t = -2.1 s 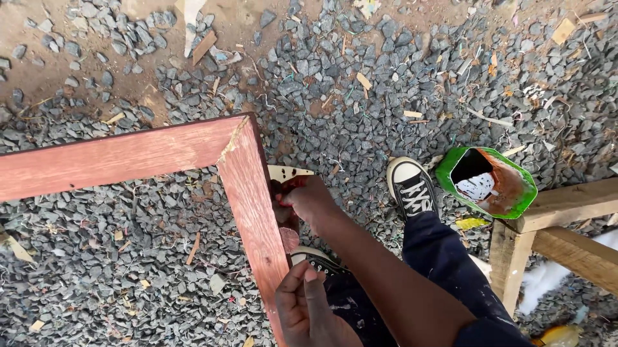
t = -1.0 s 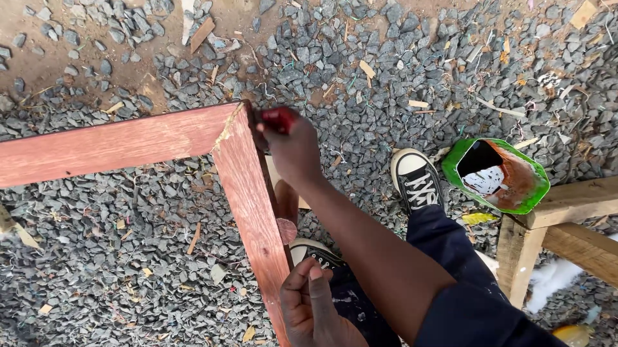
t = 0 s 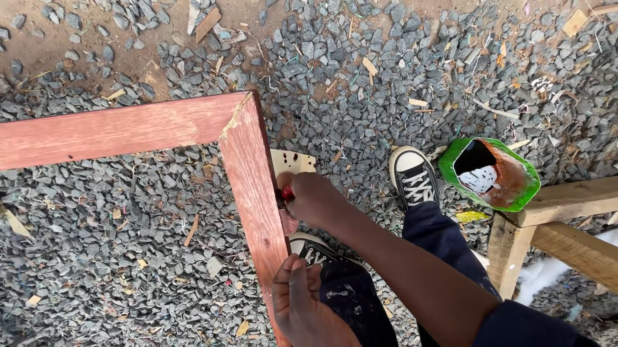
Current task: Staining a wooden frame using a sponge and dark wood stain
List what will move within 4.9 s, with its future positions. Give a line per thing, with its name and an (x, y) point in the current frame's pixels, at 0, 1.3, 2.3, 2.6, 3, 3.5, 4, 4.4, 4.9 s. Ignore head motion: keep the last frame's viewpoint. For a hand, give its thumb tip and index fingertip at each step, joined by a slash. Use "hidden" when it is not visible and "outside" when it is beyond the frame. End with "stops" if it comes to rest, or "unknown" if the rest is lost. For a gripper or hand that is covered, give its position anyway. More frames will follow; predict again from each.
stain-soaked sponge: (282, 196) (295, 207) (476, 159) (462, 156) (478, 164) (483, 162) (489, 160) (493, 158) (513, 163)
green cut-open plastic container: (490, 173) (490, 173) (490, 173) (490, 173) (487, 172) (498, 161) stops
left hand: (292, 261)/(293, 256) (285, 298)/(287, 289) (515, 296)/(501, 271) (492, 285)/(484, 266) (525, 286)/(513, 264) (528, 281)/(518, 262) (530, 282)/(519, 266) (528, 280)/(518, 265) (524, 283)/(518, 268)
right hand: (283, 172)/(280, 166) (295, 222)/(293, 213) (478, 171)/(485, 159) (468, 171)/(469, 171) (514, 166)/(521, 153) (539, 146)/(533, 137) (467, 157)/(476, 141) (508, 151)/(499, 153) (514, 153)/(509, 140)

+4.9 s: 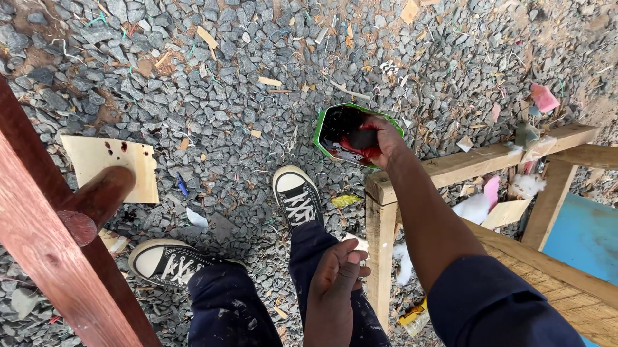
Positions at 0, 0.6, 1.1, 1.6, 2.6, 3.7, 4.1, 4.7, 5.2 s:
stain-soaked sponge: (361, 139) (364, 137) hidden hidden (232, 158) (91, 197) (87, 166) (111, 205) (123, 218)
left hand: (353, 256)/(357, 242) (350, 260)/(356, 246) (346, 261)/(353, 247) (333, 258)/(343, 245) (237, 253)/(247, 240) (152, 253)/(174, 241) (139, 259)/(160, 251) (172, 258)/(193, 254) (205, 262)/(212, 253)
right hand: (361, 128)/(360, 117) (373, 128)/(369, 130) (372, 165)/(378, 130) (383, 137)/(381, 130) (243, 163)/(250, 145) (109, 196)/(101, 188) (102, 173)/(94, 169) (121, 181)/(118, 177) (121, 231)/(122, 213)

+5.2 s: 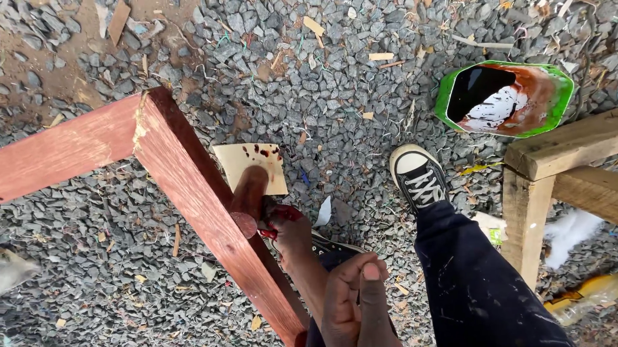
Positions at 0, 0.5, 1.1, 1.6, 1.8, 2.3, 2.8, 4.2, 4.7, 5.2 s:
stain-soaked sponge: (270, 212) (264, 207) (246, 168) (258, 188) (261, 195) (273, 215) (271, 205) hidden (247, 197) (240, 194)
left hand: (372, 266)/(370, 253) (377, 262)/(381, 253) (361, 275)/(369, 263) (371, 267)/(376, 254) (361, 261)/(370, 253) (379, 266)/(390, 256) (351, 269)/(362, 257) (322, 274)/(326, 263) (317, 273)/(319, 264) (303, 276)/(306, 266)
right hand: (270, 223)/(269, 208) (273, 212)/(263, 199) (255, 173)/(241, 167) (271, 202)/(268, 199) (280, 205)/(274, 200) (278, 227)/(273, 213) (270, 219)/(266, 219) (239, 168)/(242, 170) (258, 207)/(249, 190) (238, 199)/(243, 187)

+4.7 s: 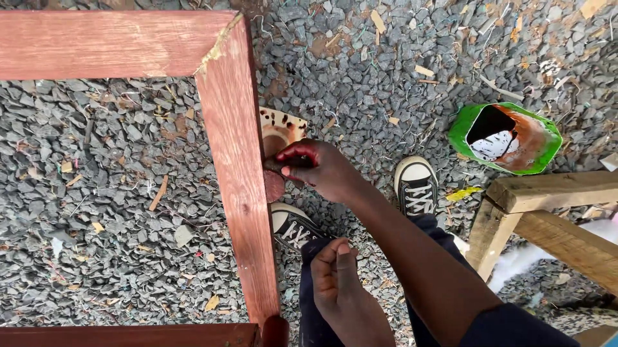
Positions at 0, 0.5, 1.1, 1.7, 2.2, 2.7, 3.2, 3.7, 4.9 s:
stain-soaked sponge: (278, 165) (275, 159) (262, 70) (277, 159) (284, 175) (286, 181) (498, 143) (469, 129) (474, 128)
left hand: (342, 250)/(343, 243) (332, 250)/(335, 241) (310, 237)/(314, 231) (333, 246)/(336, 238) (336, 250)/(334, 241) (343, 243)/(341, 234) (488, 260)/(484, 252) (508, 266)/(499, 257) (521, 265)/(516, 258)
right hand: (288, 177)/(280, 159) (272, 164)/(280, 154) (273, 78)/(271, 52) (291, 167)/(280, 155) (291, 177)/(284, 172) (287, 186)/(285, 181) (508, 150)/(509, 142) (468, 143)/(467, 139) (471, 135)/(480, 131)

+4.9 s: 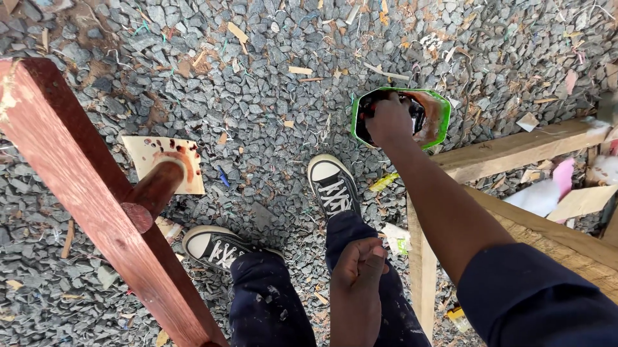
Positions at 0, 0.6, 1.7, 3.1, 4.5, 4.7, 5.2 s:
stain-soaked sponge: (371, 112) (371, 118) (393, 113) (396, 106) (394, 115) (398, 107) (286, 161)
left hand: (378, 249)/(384, 242) (376, 251)/(383, 243) (378, 255)/(388, 249) (377, 249)/(388, 243) (356, 241)/(368, 232) (349, 239)/(362, 228) (268, 298)/(287, 294)
right hand: (369, 119)/(379, 114) (363, 118)/(381, 107) (391, 113)/(400, 127) (392, 104)/(394, 122) (388, 126)/(403, 103) (398, 110)/(416, 92) (278, 162)/(286, 153)

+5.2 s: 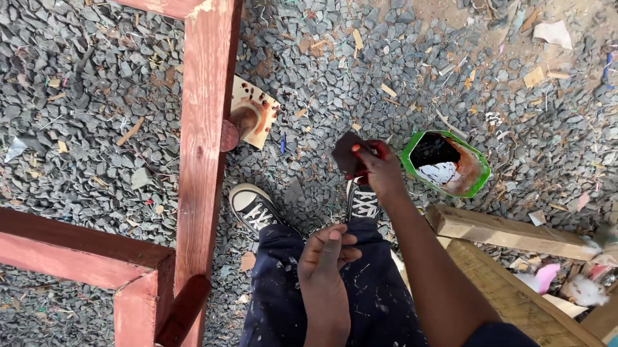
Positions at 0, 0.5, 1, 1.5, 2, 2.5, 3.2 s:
stain-soaked sponge: (349, 154) (252, 118) (257, 138) (243, 153) (238, 85) (235, 92) (444, 155)
left hand: (333, 234)/(346, 238) (251, 187)/(268, 182) (270, 173)/(281, 171) (303, 178)/(313, 180) (223, 153)/(246, 143) (264, 143)/(275, 147) (415, 192)/(424, 195)
right hand: (355, 149)/(360, 146) (248, 127)/(247, 107) (252, 137)/(253, 128) (243, 157)/(245, 150) (236, 75)/(235, 68) (236, 90)/(233, 79) (450, 191)/(442, 192)

